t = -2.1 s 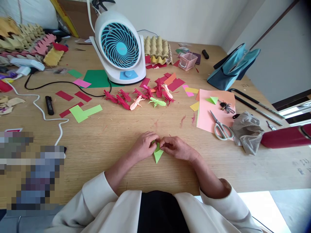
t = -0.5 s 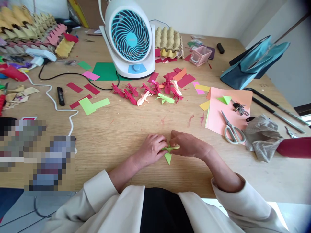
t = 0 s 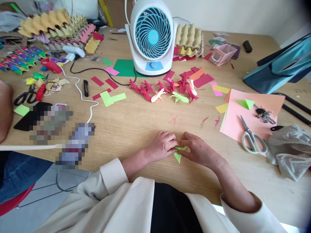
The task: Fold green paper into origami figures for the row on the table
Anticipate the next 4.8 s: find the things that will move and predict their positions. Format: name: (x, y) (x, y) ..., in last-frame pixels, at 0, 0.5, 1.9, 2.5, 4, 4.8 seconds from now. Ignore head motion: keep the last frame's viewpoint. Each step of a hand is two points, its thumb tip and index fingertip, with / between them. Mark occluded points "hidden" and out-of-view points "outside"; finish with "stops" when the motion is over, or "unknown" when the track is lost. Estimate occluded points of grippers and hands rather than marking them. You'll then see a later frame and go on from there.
light green folded origami paper: (179, 153) (179, 152) (177, 150) (178, 149) (177, 147) (181, 146)
left hand: (178, 150)/(175, 147) (177, 149)/(174, 147) (170, 142)/(167, 143) (170, 141)/(167, 142) (165, 137)/(168, 139) (179, 141)/(176, 142)
right hand: (180, 152)/(180, 150) (180, 150)/(183, 150) (181, 147)/(184, 149) (182, 144)/(184, 148) (183, 142)/(184, 144) (186, 140)/(187, 143)

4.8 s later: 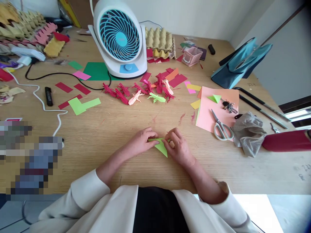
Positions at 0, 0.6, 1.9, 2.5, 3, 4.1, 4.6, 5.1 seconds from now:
light green folded origami paper: (161, 146) (162, 138) (161, 139) (162, 145) (158, 139) (158, 138) (163, 136) (166, 135)
right hand: (165, 139)/(166, 142) (162, 139)/(169, 143) (161, 140)/(165, 142) (170, 131)/(173, 137) (160, 141)/(164, 144) (160, 141)/(165, 144) (167, 134)/(170, 138) (165, 137)/(167, 138)

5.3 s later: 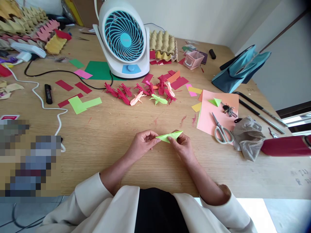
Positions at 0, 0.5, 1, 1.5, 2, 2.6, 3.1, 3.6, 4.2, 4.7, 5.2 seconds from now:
light green folded origami paper: (169, 137) (172, 137) (172, 137) (171, 138) (171, 140) (167, 141) (165, 143) (163, 143) (156, 142) stops
left hand: (162, 140)/(158, 140) (160, 138)/(160, 140) (160, 140)/(159, 143) (162, 141)/(158, 144) (160, 142)/(159, 145) (159, 140)/(157, 144) (159, 140)/(155, 143) (157, 136)/(154, 140) (162, 141)/(157, 144) (160, 142)/(154, 145) (159, 142)/(154, 144)
right hand: (168, 138)/(171, 140) (168, 139)/(170, 140) (168, 138)/(170, 141) (165, 141)/(170, 143) (160, 144)/(165, 144) (169, 137)/(174, 143) (165, 143)/(170, 144) (168, 139)/(169, 144) (163, 142)/(165, 147) (162, 145)/(168, 150) (163, 143)/(164, 144)

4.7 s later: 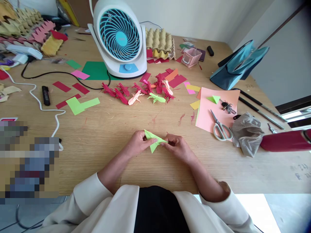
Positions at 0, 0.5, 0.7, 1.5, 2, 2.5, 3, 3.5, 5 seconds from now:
left hand: (159, 141)/(153, 143) (158, 140)/(152, 143) (159, 140)/(154, 143) (151, 129)/(154, 137) (150, 130)/(152, 130) (154, 135)/(151, 138) (151, 135)/(146, 141) (147, 140)/(154, 140) (161, 150)/(162, 139)
right hand: (161, 143)/(167, 149) (162, 142)/(163, 143) (160, 142)/(163, 146) (163, 140)/(166, 145) (164, 138)/(167, 143) (164, 139)/(164, 139) (165, 141)/(160, 140) (163, 147)/(160, 143) (166, 147)/(163, 143)

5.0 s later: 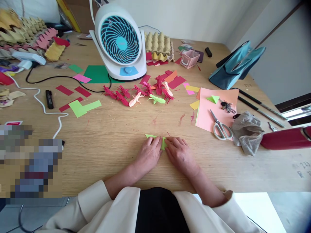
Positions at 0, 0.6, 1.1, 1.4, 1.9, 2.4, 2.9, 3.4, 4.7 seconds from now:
left hand: (162, 150)/(163, 139) (162, 157)/(163, 140) (161, 157)/(161, 138) (162, 158)/(161, 139) (161, 157)/(161, 139) (161, 156)/(160, 138) (162, 156)/(159, 137) (162, 157)/(159, 137) (154, 145)/(159, 137)
right hand: (167, 147)/(164, 143) (170, 144)/(166, 138) (173, 140)/(169, 134) (171, 136)/(168, 133) (169, 134)/(165, 132) (179, 123)/(179, 117) (183, 114)/(183, 117) (169, 131)/(169, 132) (165, 134)/(166, 130)

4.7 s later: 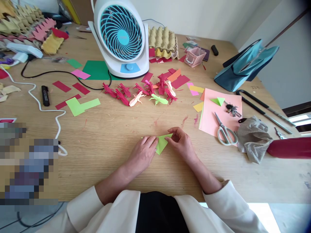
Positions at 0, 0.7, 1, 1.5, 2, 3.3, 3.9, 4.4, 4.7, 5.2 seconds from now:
right hand: (166, 138)/(168, 133) (165, 141)/(164, 141) (165, 141)/(164, 143) (165, 144)/(160, 145) (165, 149)/(159, 146) (166, 150)/(160, 146) (166, 151)/(159, 147) (167, 155)/(157, 150) stops

